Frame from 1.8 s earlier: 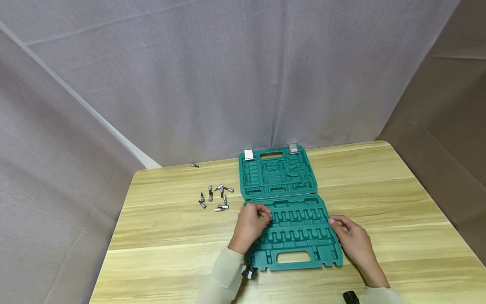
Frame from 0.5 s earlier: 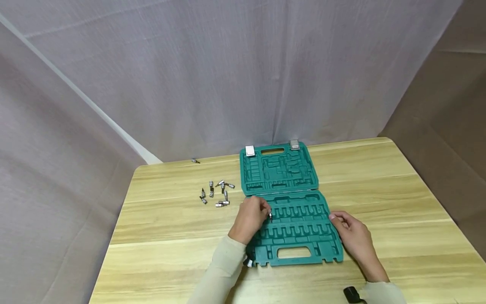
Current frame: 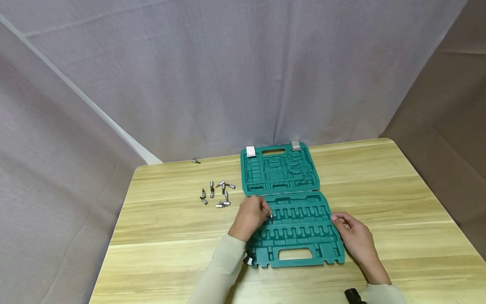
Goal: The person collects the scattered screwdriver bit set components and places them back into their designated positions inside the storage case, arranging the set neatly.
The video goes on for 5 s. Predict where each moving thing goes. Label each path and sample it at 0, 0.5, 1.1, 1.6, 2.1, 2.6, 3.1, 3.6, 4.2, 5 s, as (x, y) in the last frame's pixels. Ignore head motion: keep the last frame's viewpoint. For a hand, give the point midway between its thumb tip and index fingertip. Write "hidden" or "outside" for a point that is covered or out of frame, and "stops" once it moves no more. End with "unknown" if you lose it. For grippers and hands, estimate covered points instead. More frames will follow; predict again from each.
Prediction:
chrome socket bit with dark tip: (226, 203) (226, 203) (226, 203) (226, 203) (226, 203) (226, 203) (226, 203) (226, 205) (226, 209) (242, 210)
left hand: (276, 211) (275, 210) (272, 207) (250, 201) (234, 204) (231, 206) (227, 207) (227, 206) (234, 204) (252, 207)

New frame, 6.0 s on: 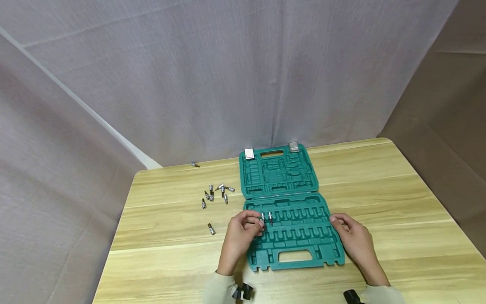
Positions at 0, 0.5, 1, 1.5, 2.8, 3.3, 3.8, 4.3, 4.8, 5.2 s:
chrome socket bit with dark tip: (261, 223) (268, 227) (271, 230) (276, 235) stops
left hand: (270, 219) (278, 222) (280, 224) (284, 230) (286, 235) (285, 233) (283, 234) (283, 233) (283, 233) (280, 231)

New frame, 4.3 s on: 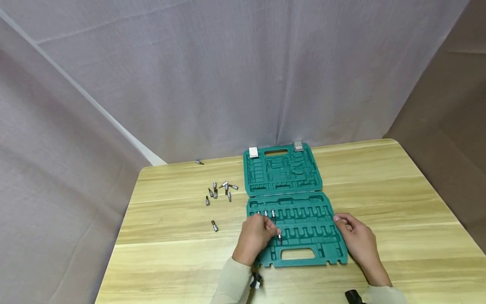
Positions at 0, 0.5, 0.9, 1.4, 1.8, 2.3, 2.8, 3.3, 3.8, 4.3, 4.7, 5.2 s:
chrome socket bit with thick dark tip: (214, 225) (214, 225) (214, 225) (214, 225) (214, 225) (214, 225) (212, 224) (216, 224) (215, 225) (219, 222) (225, 216) (238, 216)
left hand: (286, 232) (285, 231) (283, 229) (254, 216) (233, 217) (224, 218) (224, 221) (224, 225) (225, 228) (225, 225) (231, 218) (243, 216)

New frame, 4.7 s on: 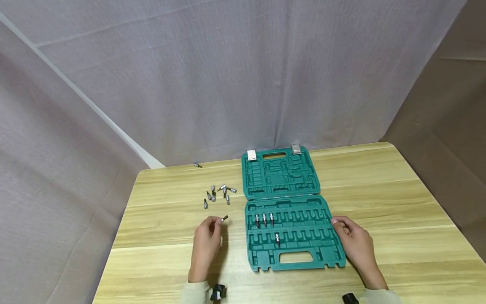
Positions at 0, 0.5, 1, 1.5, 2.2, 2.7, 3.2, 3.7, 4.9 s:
chrome socket bit with thick dark tip: (223, 220) (236, 219) (246, 219) (257, 218) (265, 217) (267, 216) (268, 213) (272, 212) (282, 214)
left hand: (230, 221) (242, 219) (255, 217) (266, 216) (271, 218) (272, 213) (277, 208) (281, 207) (288, 207)

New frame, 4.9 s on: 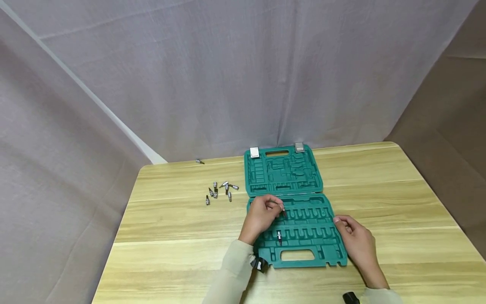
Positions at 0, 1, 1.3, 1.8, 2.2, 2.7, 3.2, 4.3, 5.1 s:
left hand: (291, 205) (296, 209) (297, 209) (295, 210) (295, 211) (295, 210) (282, 198) (240, 173) (244, 187)

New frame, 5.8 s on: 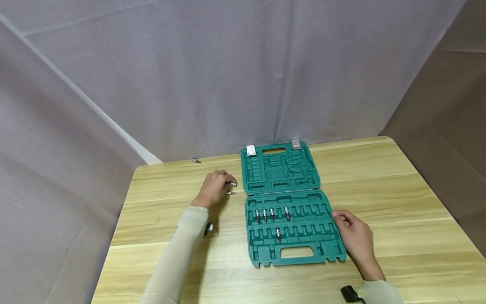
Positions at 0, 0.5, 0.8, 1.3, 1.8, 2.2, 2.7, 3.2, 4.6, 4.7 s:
chrome socket bit with slim tip: (233, 184) (231, 180) (231, 180) (238, 179) (247, 182) (255, 185) (268, 190) (278, 194) (294, 210) (294, 211)
left hand: (243, 183) (240, 181) (240, 180) (248, 179) (256, 182) (265, 185) (277, 190) (286, 194) (302, 208) (303, 208)

